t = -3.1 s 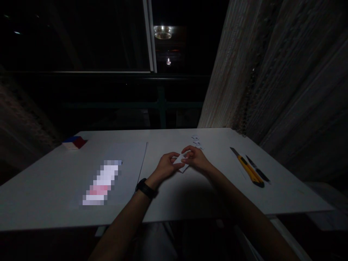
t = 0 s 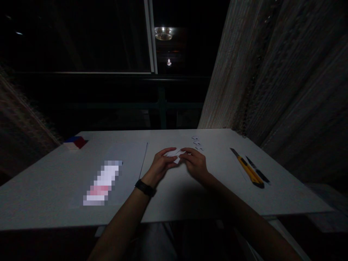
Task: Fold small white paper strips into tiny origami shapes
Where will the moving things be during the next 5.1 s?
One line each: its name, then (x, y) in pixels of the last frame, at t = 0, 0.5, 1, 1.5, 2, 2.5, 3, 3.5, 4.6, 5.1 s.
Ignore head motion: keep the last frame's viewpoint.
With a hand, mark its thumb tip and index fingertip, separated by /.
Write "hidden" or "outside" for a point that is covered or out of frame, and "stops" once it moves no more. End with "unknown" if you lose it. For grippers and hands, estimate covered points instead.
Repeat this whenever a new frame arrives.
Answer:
left hand: (177, 158)/(175, 149) (175, 159)/(176, 150) (179, 156)/(176, 152) (177, 154)/(174, 150) (177, 154)/(174, 146) (177, 155)/(173, 145) (175, 154)/(173, 146) (176, 154)/(172, 145) (177, 154)/(174, 155) (179, 155)/(177, 155)
right hand: (185, 157)/(179, 157) (184, 161)/(178, 160) (185, 162)/(177, 161) (183, 162)/(177, 160) (178, 157)/(179, 161) (179, 157)/(181, 161) (178, 156)/(180, 162) (177, 155)/(180, 159) (174, 160)/(180, 163) (177, 161)/(182, 164)

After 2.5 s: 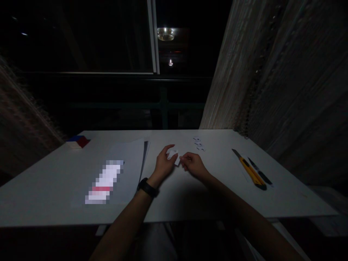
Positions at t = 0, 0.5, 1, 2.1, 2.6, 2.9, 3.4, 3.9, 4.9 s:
small folded white origami paper: (174, 156) (174, 155) (175, 157) (174, 160) (177, 161) (177, 160) (180, 163) stops
left hand: (178, 155)/(174, 146) (177, 155)/(174, 146) (177, 155)/(174, 146) (178, 155)/(175, 156) (181, 156)/(178, 156) (179, 155)/(177, 153) (182, 158)/(181, 158) (182, 158)/(181, 155) (182, 159)/(179, 158)
right hand: (180, 157)/(182, 162) (179, 157)/(181, 162) (179, 155)/(181, 160) (176, 160)/(181, 164) (178, 161)/(184, 165) (177, 163)/(180, 160) (179, 166)/(181, 158) (180, 166)/(180, 157) (182, 163)/(183, 154)

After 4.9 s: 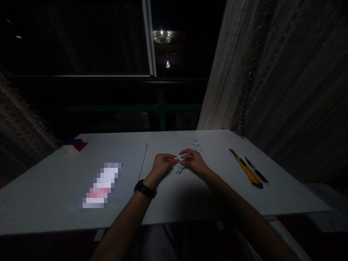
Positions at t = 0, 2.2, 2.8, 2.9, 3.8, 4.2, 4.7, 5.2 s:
left hand: (180, 160)/(177, 159) (177, 156)/(174, 154) (178, 158)/(174, 155) (178, 158)/(175, 155) (177, 157)/(176, 152) (178, 159)/(175, 152) (180, 160)/(178, 154) (182, 164)/(179, 157)

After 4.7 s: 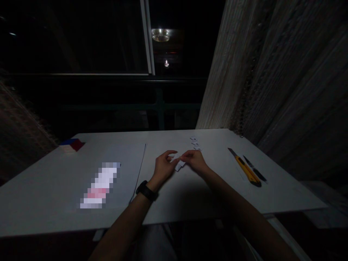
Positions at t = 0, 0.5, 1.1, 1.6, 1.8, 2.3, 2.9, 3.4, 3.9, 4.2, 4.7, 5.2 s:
left hand: (179, 159)/(177, 153) (182, 164)/(179, 157) (180, 161)/(177, 156) (181, 161)/(177, 156) (181, 161)/(177, 155) (182, 162)/(178, 156) (183, 163)/(178, 155) (178, 158)/(176, 159) (181, 159)/(179, 161) (177, 155)/(174, 156) stops
right hand: (180, 159)/(182, 159) (180, 160)/(181, 161) (178, 157)/(181, 159) (178, 157)/(180, 157) (177, 156)/(181, 158) (178, 157)/(185, 153) (180, 158)/(184, 153) (180, 161)/(182, 153) (180, 166)/(182, 156) (179, 165)/(179, 151) (175, 165)/(179, 152) (174, 167)/(177, 152)

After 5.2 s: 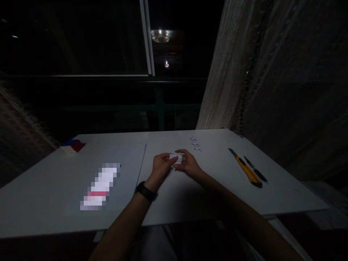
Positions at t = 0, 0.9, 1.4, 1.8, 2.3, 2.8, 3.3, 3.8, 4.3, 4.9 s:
left hand: (179, 158)/(175, 157) (177, 158)/(174, 149) (177, 158)/(173, 161) (175, 156)/(173, 160) (177, 154)/(174, 152) (176, 154)/(172, 152) stops
right hand: (175, 168)/(177, 153) (177, 166)/(178, 154) (175, 166)/(177, 155) (175, 165)/(176, 155) (179, 160)/(183, 152) (178, 160)/(179, 160) (179, 159)/(179, 158) (179, 159)/(177, 158) (182, 162)/(176, 162) (181, 163)/(175, 162)

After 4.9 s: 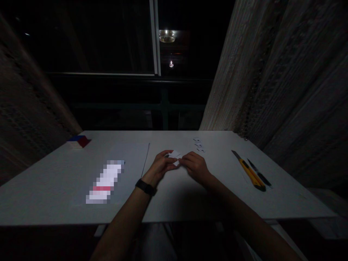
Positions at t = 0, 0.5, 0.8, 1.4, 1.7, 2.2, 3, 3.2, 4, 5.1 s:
left hand: (177, 161)/(174, 152) (179, 157)/(174, 151) (178, 156)/(173, 150) (177, 156)/(172, 150) (177, 155)/(171, 150) (178, 156)/(175, 157) (178, 157)/(174, 154) (179, 156)/(174, 152) (179, 155)/(175, 162) (180, 157)/(177, 159)
right hand: (184, 163)/(177, 162) (184, 163)/(177, 162) (183, 154)/(181, 163) (179, 157)/(181, 162) (179, 158)/(181, 163) (179, 159)/(180, 163) (178, 160)/(180, 164) (180, 157)/(180, 163) (180, 154)/(182, 161) (178, 163)/(183, 165)

